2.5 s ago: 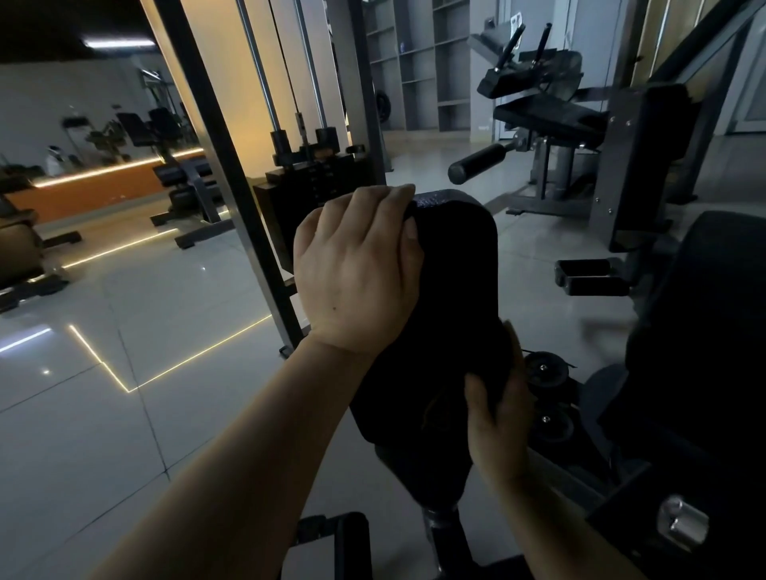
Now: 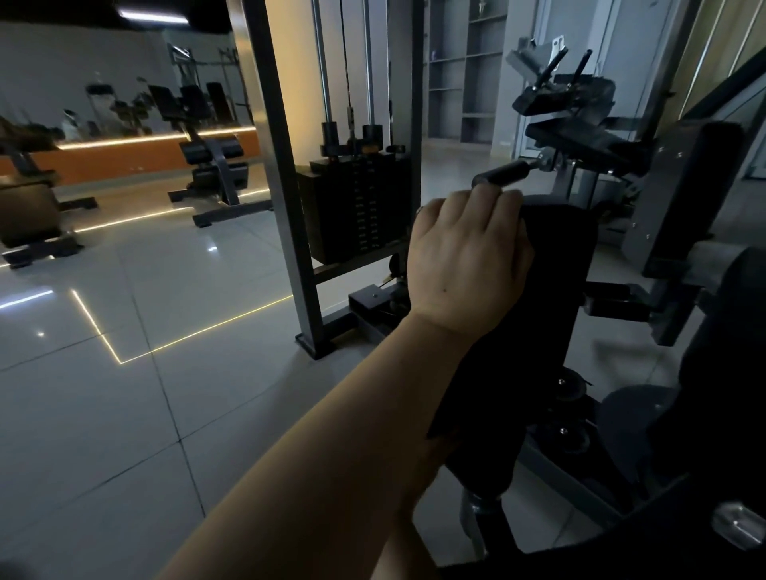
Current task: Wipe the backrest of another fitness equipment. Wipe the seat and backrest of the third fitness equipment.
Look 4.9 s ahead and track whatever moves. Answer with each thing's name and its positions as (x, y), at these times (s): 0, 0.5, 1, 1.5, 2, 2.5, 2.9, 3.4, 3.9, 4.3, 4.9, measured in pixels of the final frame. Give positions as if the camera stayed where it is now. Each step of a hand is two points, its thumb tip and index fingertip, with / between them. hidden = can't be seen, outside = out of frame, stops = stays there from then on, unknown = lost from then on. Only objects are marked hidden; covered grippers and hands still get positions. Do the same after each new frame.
dark brown cleaning cloth: hidden (593, 266) outside hidden hidden hidden hidden hidden outside outside outside
left hand: (514, 222)/(504, 206) (498, 166)/(496, 139) outside unknown

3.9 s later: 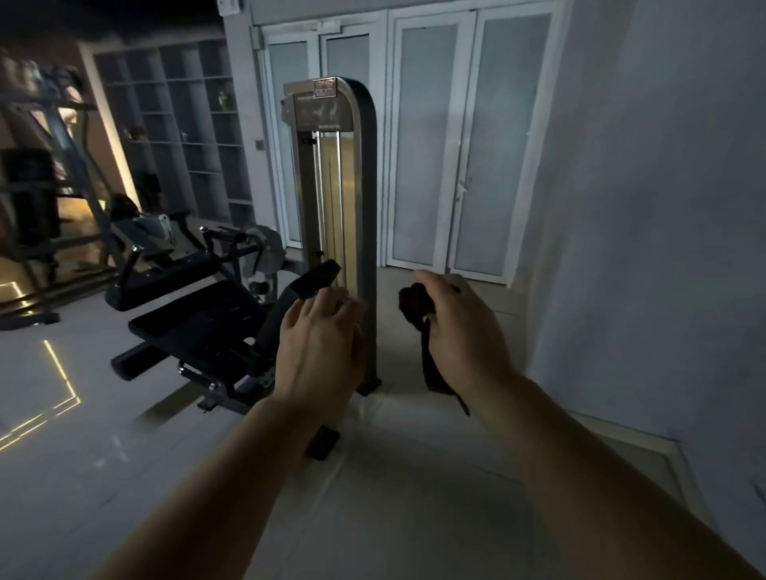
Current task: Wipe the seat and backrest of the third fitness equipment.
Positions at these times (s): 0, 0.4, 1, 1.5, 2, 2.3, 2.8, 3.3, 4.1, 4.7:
dark brown cleaning cloth: (423, 332) (328, 285) (315, 267) (311, 271) (302, 271) (304, 273) (306, 278) (323, 278) stops
left hand: (358, 333)/(363, 307) (275, 265)/(280, 253) (275, 238)/(281, 236) (297, 243)/(304, 242) (308, 262)/(316, 259) (307, 271)/(315, 265) (301, 275)/(306, 272) (304, 278)/(307, 272) (297, 283)/(303, 280) (291, 283)/(302, 284)
right hand: (430, 316)/(415, 262) (328, 264)/(320, 239) (316, 248)/(314, 239) (302, 280)/(300, 273) (295, 272)/(310, 264) (300, 271)/(316, 265) (308, 267)/(322, 263) (326, 261)/(340, 259) stops

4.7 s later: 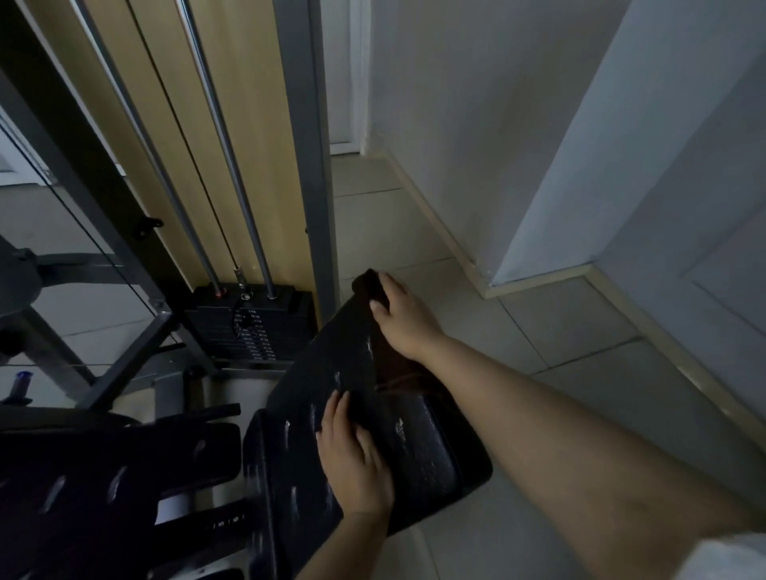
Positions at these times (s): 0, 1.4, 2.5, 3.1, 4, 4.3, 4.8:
dark brown cleaning cloth: (393, 341) (385, 346) (381, 390) (376, 389) (340, 367) (362, 412) (360, 392)
left hand: (352, 424)/(348, 392) (354, 431)/(352, 393) (336, 439)/(326, 394) (341, 442)/(327, 402) (347, 432)/(311, 372) stops
right hand: (372, 299)/(380, 269) (345, 321)/(343, 300) (361, 392)/(373, 357) (343, 386)/(361, 344) (320, 353)/(320, 319) (351, 449)/(369, 409) (345, 410)/(349, 367)

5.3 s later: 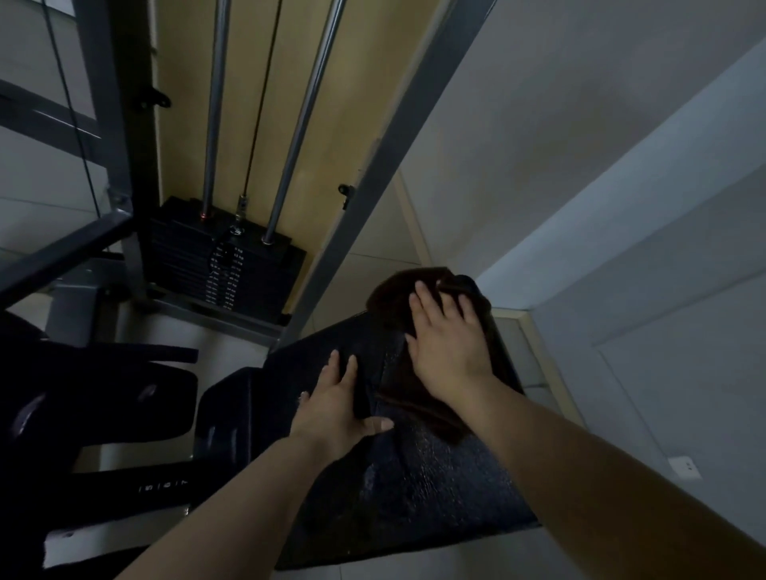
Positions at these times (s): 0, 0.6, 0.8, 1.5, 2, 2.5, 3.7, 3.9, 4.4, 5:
dark brown cleaning cloth: (425, 353) (419, 352) (403, 354) (377, 344) (372, 442) (376, 456) (388, 386) (393, 374) (399, 354) (399, 409)
left hand: (392, 418)/(350, 348) (388, 421)/(351, 350) (367, 446)/(348, 364) (345, 465)/(334, 369) (333, 493)/(302, 394) (325, 497)/(296, 400) (373, 386)/(376, 359) (371, 352)/(380, 345) (374, 289)/(364, 306) (420, 363)/(375, 361)
right hand: (407, 328)/(417, 287) (401, 343)/(410, 299) (380, 334)/(389, 290) (354, 333)/(359, 294) (345, 439)/(363, 372) (341, 500)/(360, 416) (389, 420)/(410, 367) (402, 396)/(420, 374) (428, 359)/(415, 309) (486, 352)/(504, 307)

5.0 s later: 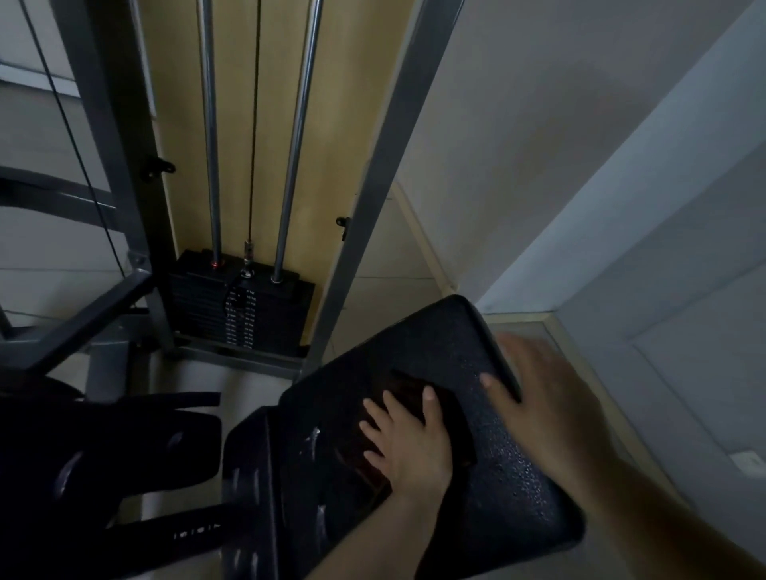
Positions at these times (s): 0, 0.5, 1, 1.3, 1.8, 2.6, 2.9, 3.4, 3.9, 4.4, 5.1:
dark brown cleaning cloth: (407, 437) (373, 422) (354, 390) (372, 517) (353, 493) (349, 539) (306, 439) (322, 465) (327, 490) (324, 540) (305, 511)
left hand: (422, 389)/(380, 390) (407, 399)/(379, 368) (388, 369)/(370, 336) (424, 569)/(394, 479) (390, 472)/(363, 429) (379, 544)/(360, 489) (332, 422)/(311, 395) (347, 454)/(334, 418) (352, 475)/(340, 438) (357, 540)/(336, 492) (330, 487)/(310, 450)
right hand: (479, 372)/(494, 325) (463, 400)/(475, 347) (453, 396)/(460, 362) (441, 393)/(457, 362) (433, 403)/(451, 359) (391, 477)/(395, 428) (384, 486)/(389, 434) (374, 467)/(385, 428) (370, 465)/(377, 424) (365, 471)/(376, 425) (360, 477)/(379, 427)

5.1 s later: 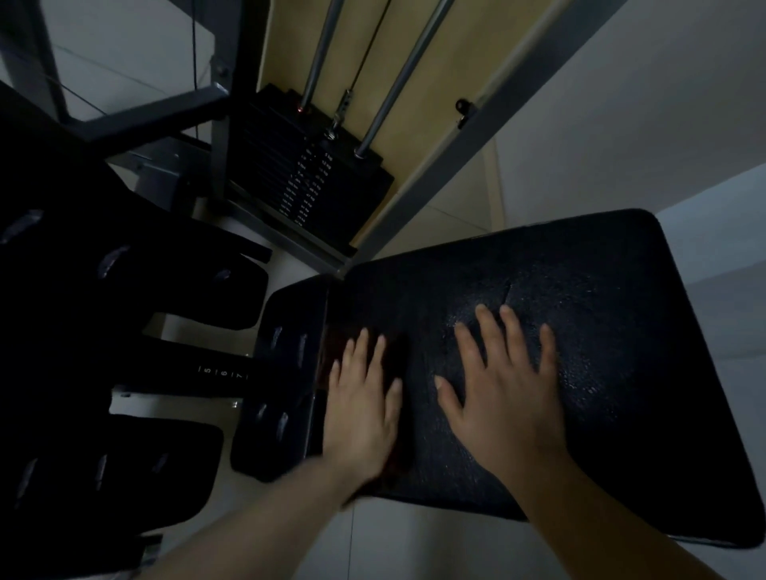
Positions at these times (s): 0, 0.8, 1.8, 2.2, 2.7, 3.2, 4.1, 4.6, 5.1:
dark brown cleaning cloth: (363, 389) (357, 346) (368, 370) (362, 303) (351, 410) (386, 415) (417, 268) (518, 249) (612, 250)
left hand: (399, 375)/(381, 330) (386, 329)/(359, 297) (415, 354)/(376, 322) (391, 281)/(363, 261) (377, 400)/(345, 365) (434, 409)/(404, 375) (454, 233)/(442, 240) (568, 209)/(545, 221) (707, 236)/(671, 241)
right hand: (444, 376)/(471, 334) (441, 371)/(467, 336) (438, 372)/(465, 337) (439, 371)/(464, 336) (438, 367)/(464, 334) (445, 357)/(457, 338) (506, 333)/(519, 300) (572, 307)/(583, 259) (747, 308)/(742, 262)

